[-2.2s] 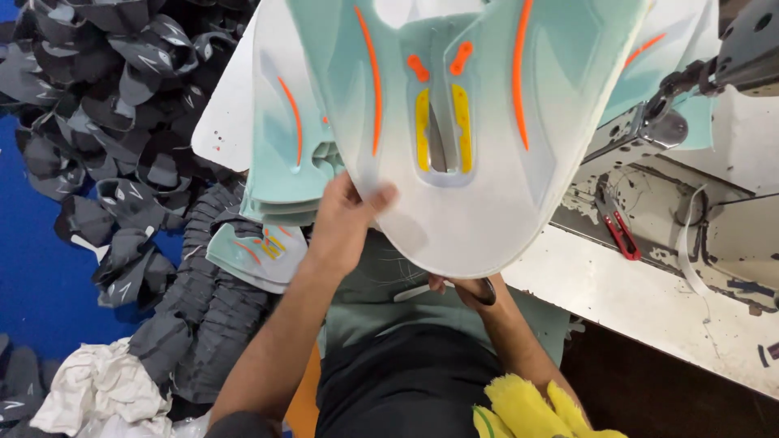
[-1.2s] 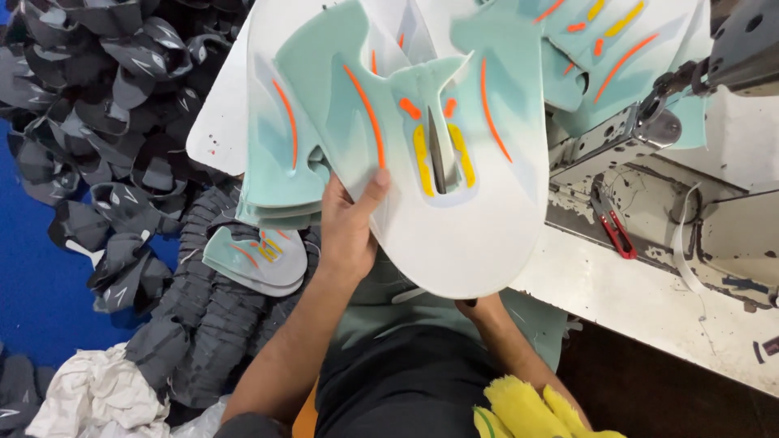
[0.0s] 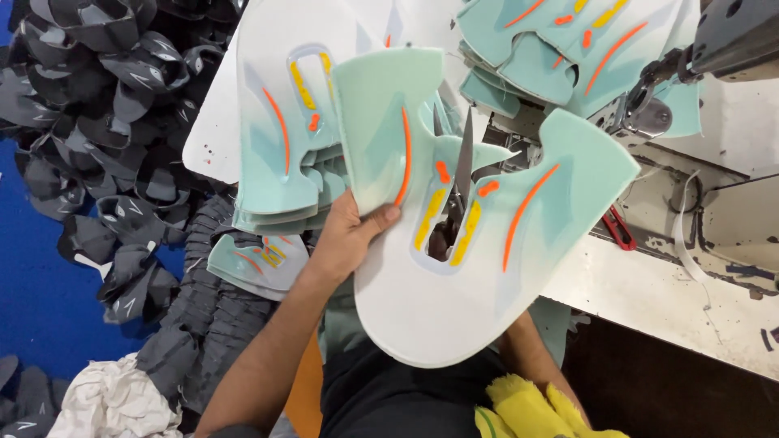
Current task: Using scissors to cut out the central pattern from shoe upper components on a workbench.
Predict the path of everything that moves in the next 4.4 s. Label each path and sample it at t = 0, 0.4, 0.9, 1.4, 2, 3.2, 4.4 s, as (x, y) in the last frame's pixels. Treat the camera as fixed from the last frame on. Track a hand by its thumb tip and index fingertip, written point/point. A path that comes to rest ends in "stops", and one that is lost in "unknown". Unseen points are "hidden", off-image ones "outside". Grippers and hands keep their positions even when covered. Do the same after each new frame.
black-handled metal scissors: (459, 195) (452, 188) (464, 200) (473, 201) (478, 196) (454, 187) (468, 216)
mint and white shoe upper: (453, 213) (437, 216) (448, 228) (86, 128) (249, 322) stops
mint and white shoe upper: (304, 91) (304, 91) (304, 91) (304, 91) (304, 91) (408, 107) (440, 148)
left hand: (395, 209)/(396, 187) (382, 199)/(389, 172) (398, 210)/(407, 187) (70, 200)/(32, 186) (170, 179)/(162, 171) (387, 183)/(379, 160) (402, 205)/(403, 182)
right hand: (460, 260)/(464, 250) (460, 259)/(465, 253) (445, 247)/(454, 247) (453, 236)/(459, 245) (458, 230)/(458, 240) (435, 270)/(435, 244) (457, 266)/(449, 254)

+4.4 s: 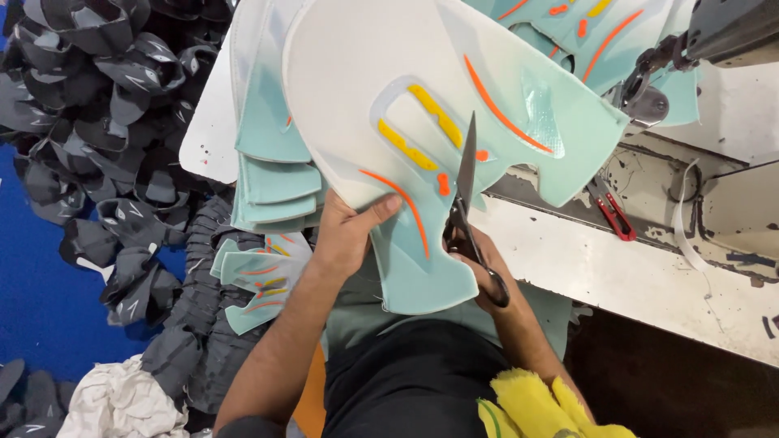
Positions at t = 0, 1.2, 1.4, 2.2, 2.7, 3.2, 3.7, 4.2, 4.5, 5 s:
black-handled metal scissors: (461, 209) (448, 220) (442, 217) (443, 225) (451, 220) (437, 193) (407, 153) (411, 152) (417, 162) (413, 169)
mint and white shoe upper: (428, 140) (430, 165) (424, 162) (435, 188) (442, 195) (439, 203) (428, 180) (438, 165) (450, 174) (447, 165)
left hand: (395, 200)/(395, 177) (379, 204)/(384, 182) (374, 187)/(369, 150) (385, 180)/(372, 143) (393, 169)/(384, 131) (387, 191)/(376, 151) (356, 197)/(342, 160) (363, 202)/(356, 175) (348, 188)/(336, 156) (363, 209)/(348, 174)
right hand: (452, 259)/(444, 248) (448, 271)/(453, 270) (442, 268)/(447, 264) (434, 274)/(438, 273) (441, 266)/(436, 258) (427, 263)/(419, 240) (420, 256)/(410, 231) (413, 262)/(407, 253) (419, 267)/(413, 264) (421, 267)/(418, 269)

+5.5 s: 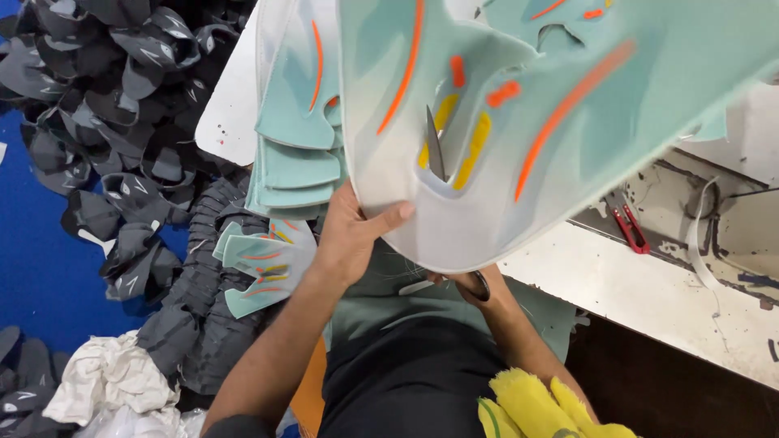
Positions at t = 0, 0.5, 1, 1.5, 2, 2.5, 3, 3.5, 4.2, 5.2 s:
black-handled metal scissors: (436, 158) (444, 156) (448, 163) (456, 170) (460, 177) (469, 184) (473, 183) (468, 205) (502, 178) (469, 206)
mint and white shoe upper: (469, 128) (448, 126) (450, 137) (461, 157) (466, 181) (468, 207) (453, 212) (226, 108) (237, 241) (237, 241)
mint and white shoe upper: (310, 73) (310, 73) (310, 73) (310, 73) (310, 73) (310, 73) (310, 73) (310, 73) (310, 73) (381, 31)
left hand: (404, 206)/(392, 164) (412, 193)/(400, 163) (401, 175)/(393, 146) (410, 186)/(405, 163) (414, 193)/(413, 173) (413, 196)/(414, 176) (412, 190)/(418, 167) (186, 155)/(150, 132) (218, 102)/(162, 75) (337, 144)/(316, 110)
right hand: (440, 264)/(435, 254) (442, 260)/(435, 255) (448, 264)/(446, 241) (454, 257)/(454, 235) (470, 254)/(469, 240) (469, 253)/(468, 243) (452, 242)/(451, 236) (455, 240)/(454, 244) (477, 213)/(472, 226) (449, 248)/(447, 236)

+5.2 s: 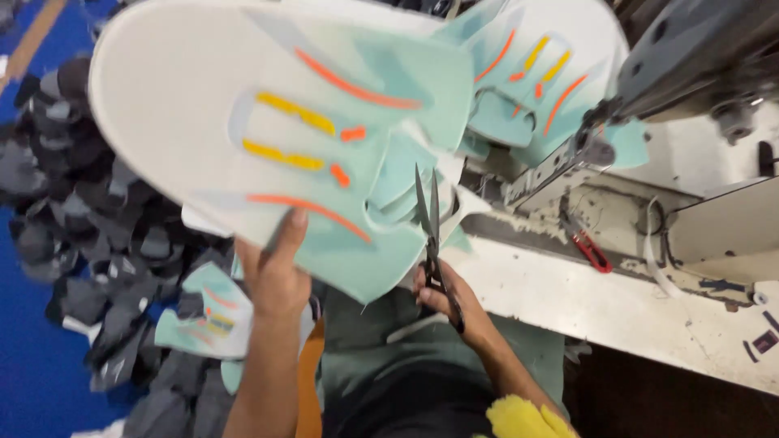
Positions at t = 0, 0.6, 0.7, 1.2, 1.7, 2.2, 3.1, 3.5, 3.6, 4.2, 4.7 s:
black-handled metal scissors: (433, 249) (430, 222) (430, 220) (430, 223) (429, 226) (445, 231) (441, 250) (438, 252) (434, 253) (428, 246) (431, 255)
mint and white shoe upper: (304, 136) (372, 145) (370, 146) (380, 161) (380, 167) (395, 165) (407, 180) (407, 190) (408, 193) (409, 191) (417, 214)
left hand: (299, 212)/(279, 185) (362, 212)/(354, 191) (364, 213)/(354, 193) (371, 225)/(367, 205) (357, 220)/(353, 201) (377, 222)/(375, 207) (365, 214)/(366, 194) (364, 216)/(363, 197) (365, 219)/(366, 197) (357, 194)/(341, 165) (367, 216)/(356, 171)
right hand: (420, 291)/(419, 279) (425, 298)/(420, 271) (426, 297)/(426, 269) (426, 290)/(424, 279) (433, 293)/(432, 280) (437, 278)/(432, 249) (445, 301)/(446, 298) (439, 303)/(447, 302) (436, 304)/(443, 301) (427, 296)/(429, 298) (427, 305)/(432, 304)

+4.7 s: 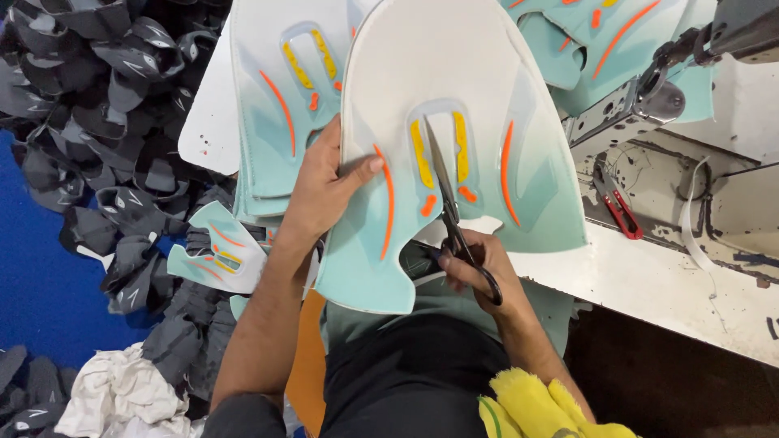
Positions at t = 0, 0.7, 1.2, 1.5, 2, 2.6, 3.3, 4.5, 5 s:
black-handled metal scissors: (449, 209) (450, 204) (442, 194) (432, 146) (418, 136) (418, 155) (427, 148) (448, 170) (452, 174)
mint and white shoe upper: (442, 161) (441, 167) (442, 191) (460, 169) (454, 139) (449, 149) (425, 117) (443, 152) (453, 177)
left hand: (383, 162)/(373, 109) (381, 137)/(369, 95) (387, 161)/(379, 120) (371, 169)/(373, 145) (355, 181)/(351, 168) (363, 193)/(345, 157) (391, 203)/(387, 173) (393, 182)/(390, 160) (402, 198)/(403, 178)
right hand: (442, 261)/(446, 260) (440, 255)/(442, 256) (433, 255)/(427, 232) (436, 237)/(437, 207) (424, 248)/(419, 245) (433, 260)/(423, 250) (438, 258)/(436, 247) (448, 246)/(439, 239) (449, 229)/(438, 213)

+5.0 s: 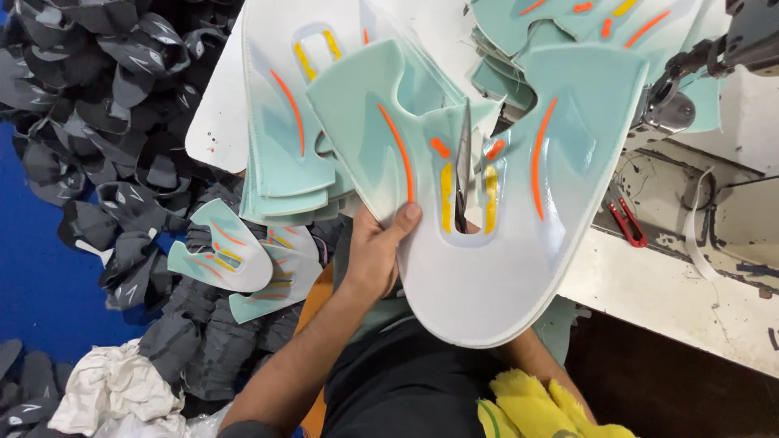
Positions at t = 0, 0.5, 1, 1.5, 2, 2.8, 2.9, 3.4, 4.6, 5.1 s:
black-handled metal scissors: (463, 183) (466, 182) (463, 184) (470, 183) (459, 197) (470, 191) (475, 193) (468, 195) (470, 193) (474, 207)
mint and white shoe upper: (469, 189) (469, 197) (456, 215) (462, 221) (31, 159) (261, 249) stops
mint and white shoe upper: (302, 73) (302, 73) (302, 73) (302, 73) (302, 73) (335, 54) (355, 48) hidden (444, 98) (455, 125)
left hand: (414, 207)/(415, 186) (412, 209)/(417, 193) (393, 204)/(400, 181) (402, 206)/(409, 185) (45, 210)/(10, 208) (312, 115)/(247, 90) (312, 107)/(242, 68) (299, 134)/(279, 100) (409, 182)/(404, 159) (399, 186)/(400, 164)
right hand: (459, 238)/(447, 220) (460, 239)/(451, 225) (464, 247)/(459, 241) (456, 256)/(453, 255) (446, 236)/(450, 245) (454, 232)/(456, 241) (456, 232)/(459, 244) (451, 241)/(453, 236) (455, 246)/(453, 234) (474, 260)/(467, 249)

